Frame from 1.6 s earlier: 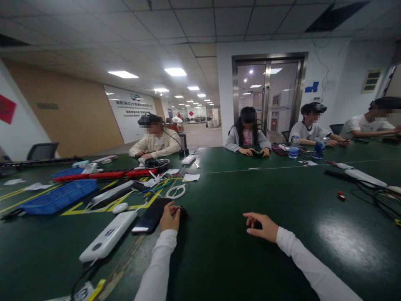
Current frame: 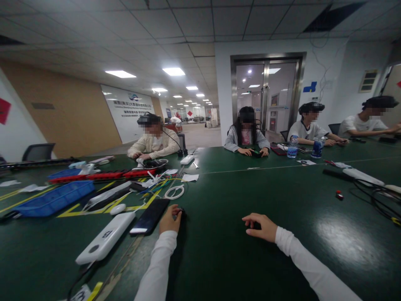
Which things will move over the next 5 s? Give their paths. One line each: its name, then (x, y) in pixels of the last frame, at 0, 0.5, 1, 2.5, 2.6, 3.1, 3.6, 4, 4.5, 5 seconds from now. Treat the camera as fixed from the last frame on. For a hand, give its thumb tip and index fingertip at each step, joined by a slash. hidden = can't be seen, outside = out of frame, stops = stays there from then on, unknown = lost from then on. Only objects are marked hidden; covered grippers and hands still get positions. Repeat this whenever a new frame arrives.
coiled black USB cable: (182, 215) (219, 220) (235, 224) (176, 215) (175, 216) (176, 215) (176, 216) (176, 217) (227, 223) (239, 226)
left hand: (180, 212)/(178, 206) (219, 218)/(221, 208) (236, 222)/(236, 210) (173, 212)/(172, 204) (171, 212)/(168, 205) (173, 213)/(171, 205) (175, 213)/(173, 207) (177, 215)/(177, 212) (228, 222)/(230, 214) (239, 224)/(242, 216)

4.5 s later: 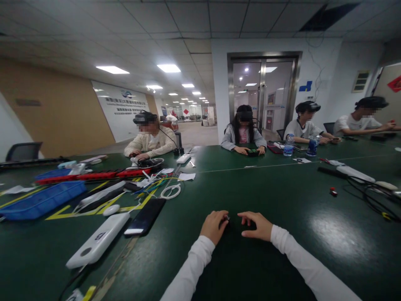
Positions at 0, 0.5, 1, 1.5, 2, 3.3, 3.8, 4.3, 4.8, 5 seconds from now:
coiled black USB cable: (224, 222) (236, 225) (234, 227) (212, 218) (167, 218) (167, 218) (169, 219) (205, 219) (237, 226) (234, 226)
left hand: (225, 221)/(228, 213) (237, 223)/(240, 214) (231, 218)/(232, 208) (209, 214)/(213, 203) (162, 214)/(160, 204) (164, 216)/(160, 206) (166, 217)/(165, 207) (205, 219)/(207, 208) (238, 227)/(241, 214) (232, 219)/(231, 208)

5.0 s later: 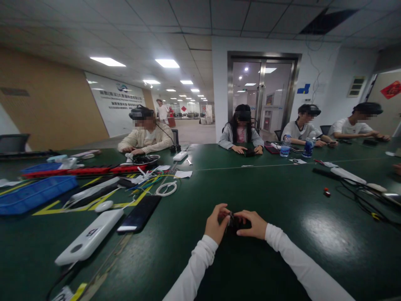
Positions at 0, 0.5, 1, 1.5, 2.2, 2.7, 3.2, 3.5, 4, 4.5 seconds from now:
coiled black USB cable: (229, 225) (228, 226) (227, 224) (228, 224) (171, 216) (162, 219) stops
left hand: (228, 217)/(227, 206) (205, 208)/(201, 203) (218, 219)/(225, 209) (224, 215)/(229, 209) (172, 213)/(173, 207) (154, 211)/(148, 212) (149, 214)/(145, 214) (149, 214)/(147, 212) (155, 211)/(149, 209) (159, 211)/(151, 205)
right hand: (239, 235)/(234, 217) (240, 234)/(235, 216) (239, 235)/(235, 216) (239, 231)/(235, 214) (241, 225)/(237, 213) stops

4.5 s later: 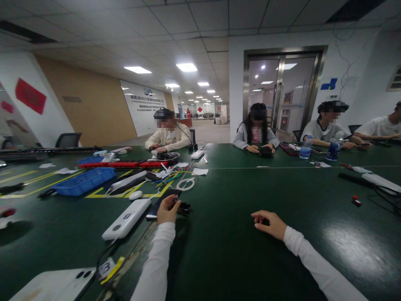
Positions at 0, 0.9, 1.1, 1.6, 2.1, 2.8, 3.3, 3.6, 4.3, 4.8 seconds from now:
coiled black USB cable: (183, 208) (183, 209) (183, 208) (182, 209) (183, 208) (183, 208) (184, 209) (205, 209) (243, 217) (244, 217)
left hand: (181, 200)/(174, 195) (180, 207)/(179, 202) (180, 207)/(179, 200) (181, 206)/(179, 200) (182, 206)/(181, 201) (182, 207)/(181, 201) (182, 207)/(184, 202) (204, 210)/(206, 202) (245, 214)/(244, 203) (242, 211)/(240, 200)

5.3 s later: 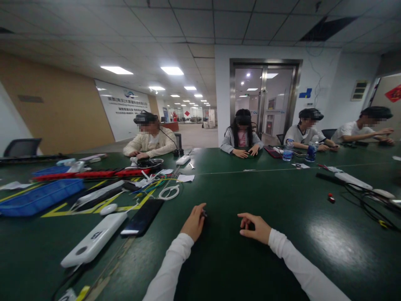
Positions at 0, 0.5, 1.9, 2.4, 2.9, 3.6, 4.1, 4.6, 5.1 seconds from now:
coiled black USB cable: (205, 219) (160, 221) (174, 222) (232, 226) (232, 226) (230, 224) (167, 220) stops
left hand: (201, 219)/(206, 205) (157, 219)/(156, 208) (173, 220)/(174, 213) (232, 228)/(236, 218) (219, 212)/(216, 206) (226, 226)/(234, 219) (166, 217)/(168, 208) (161, 218)/(159, 209) (163, 218)/(161, 209)
right hand: (242, 234)/(238, 216) (243, 233)/(238, 219) (242, 234)/(238, 225) (239, 238)/(235, 218) (240, 237)/(237, 217) (242, 234)/(239, 208) (242, 234)/(239, 213) (243, 234)/(238, 216) (242, 235)/(238, 218)

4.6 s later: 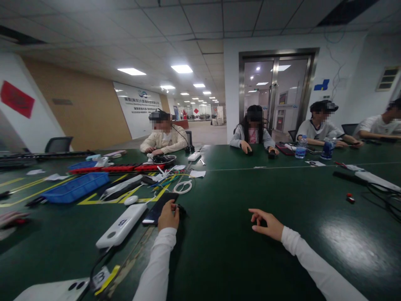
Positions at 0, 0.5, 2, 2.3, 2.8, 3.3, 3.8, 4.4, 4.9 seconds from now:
coiled black USB cable: (180, 211) (181, 211) (225, 215) (244, 220) (245, 219) (243, 219) (200, 207) (177, 211) (177, 212)
left hand: (177, 209)/(175, 200) (179, 209)/(176, 201) (224, 214)/(225, 205) (245, 221)/(248, 211) (228, 204)/(225, 196) (244, 219)/(247, 209) (200, 205)/(200, 197) (174, 207)/(170, 200) (175, 208)/(174, 200)

